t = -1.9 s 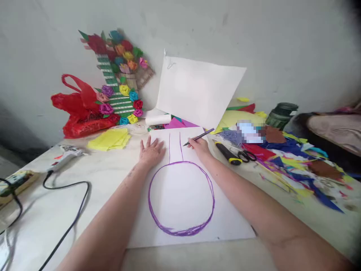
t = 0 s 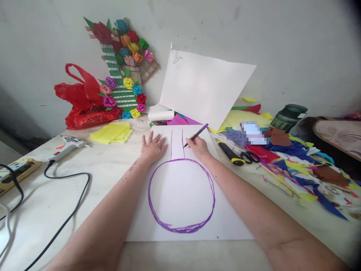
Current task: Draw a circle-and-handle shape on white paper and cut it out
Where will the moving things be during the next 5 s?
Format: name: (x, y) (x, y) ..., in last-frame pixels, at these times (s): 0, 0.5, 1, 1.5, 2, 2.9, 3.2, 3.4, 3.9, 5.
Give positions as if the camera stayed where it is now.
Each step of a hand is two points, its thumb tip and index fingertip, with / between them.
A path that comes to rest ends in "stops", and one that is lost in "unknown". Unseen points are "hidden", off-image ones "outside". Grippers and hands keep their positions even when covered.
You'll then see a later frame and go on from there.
purple marker pen: (196, 135) (198, 135) (199, 135) (199, 136) (189, 134) (186, 135) stops
right hand: (186, 139)/(189, 143) (188, 138)/(189, 141) (189, 137)/(191, 141) (189, 137)/(190, 139) (178, 135)/(179, 137) (177, 136)/(177, 138) stops

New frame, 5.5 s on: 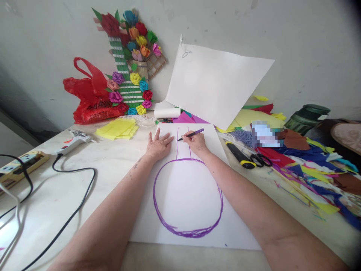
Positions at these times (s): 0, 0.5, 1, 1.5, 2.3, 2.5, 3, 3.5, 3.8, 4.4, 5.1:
right hand: (183, 136)/(183, 139) (183, 136)/(184, 140) (182, 137)/(184, 141) (183, 138)/(184, 142) (181, 140)/(183, 145) (183, 137)/(185, 142) (183, 138)/(184, 142) (182, 139)/(184, 143) (182, 140)/(184, 144) (181, 142)/(184, 146) (180, 145)/(184, 150)

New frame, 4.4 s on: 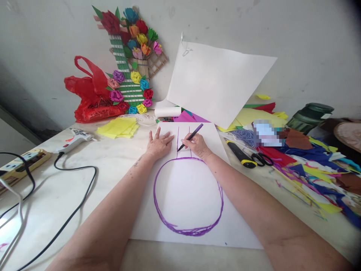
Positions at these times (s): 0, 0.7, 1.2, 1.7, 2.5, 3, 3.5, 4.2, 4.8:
white sheet with purple circle-and-handle drawing: (188, 175) (188, 175) (188, 175) (187, 175) (180, 150) (178, 138) (180, 133) stops
purple marker pen: (190, 137) (189, 140) (193, 136) (208, 131) (226, 115) (233, 115) (240, 115) (239, 137) (237, 140)
right hand: (182, 141)/(184, 145) (180, 144)/(184, 149) (186, 138)/(188, 142) (201, 128)/(201, 133) (218, 114)/(217, 117) unknown

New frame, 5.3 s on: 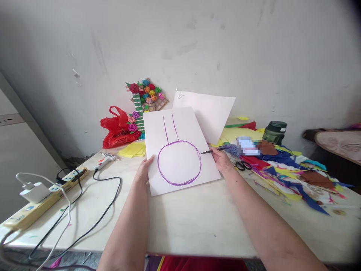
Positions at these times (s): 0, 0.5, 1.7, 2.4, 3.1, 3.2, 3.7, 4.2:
white sheet with purple circle-and-handle drawing: (178, 148) (180, 147) (174, 138) (174, 131) (157, 131) (159, 133) (167, 143) (173, 147)
purple marker pen: (215, 149) (214, 148) (211, 149) (204, 151) (210, 148) (210, 148) (222, 147) (210, 154)
left hand: (154, 158)/(156, 157) (142, 153)/(154, 155) (141, 153)/(142, 153) (189, 164)/(186, 173) (145, 151)/(145, 152) (145, 151)/(144, 152) (141, 150)/(141, 152) (145, 148)/(147, 154)

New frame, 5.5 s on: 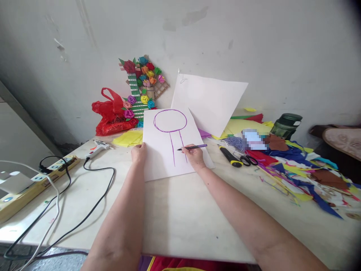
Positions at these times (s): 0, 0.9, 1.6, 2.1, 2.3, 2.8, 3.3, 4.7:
purple marker pen: (192, 148) (188, 149) (199, 144) (189, 146) (186, 149) stops
right hand: (182, 147)/(183, 148) (178, 149)/(178, 148) (188, 141)/(188, 141) (179, 147)/(178, 147) (177, 149)/(176, 148) (175, 150)/(175, 150) stops

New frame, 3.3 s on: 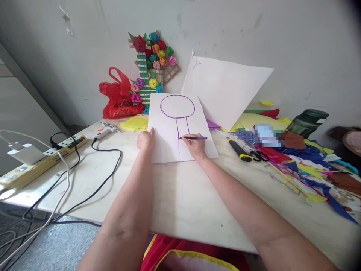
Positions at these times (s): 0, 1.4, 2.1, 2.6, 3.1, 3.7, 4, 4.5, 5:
purple marker pen: (193, 138) (194, 138) (194, 137) (194, 138) (193, 138) (193, 139) (192, 139) (200, 136) (204, 135)
right hand: (183, 138)/(182, 138) (183, 138)/(183, 140) (183, 139)/(183, 141) (183, 140)/(183, 143) (183, 141)/(184, 144) (182, 143)/(184, 147) (182, 143)/(184, 148) (189, 137)/(188, 141) (192, 134)/(191, 136)

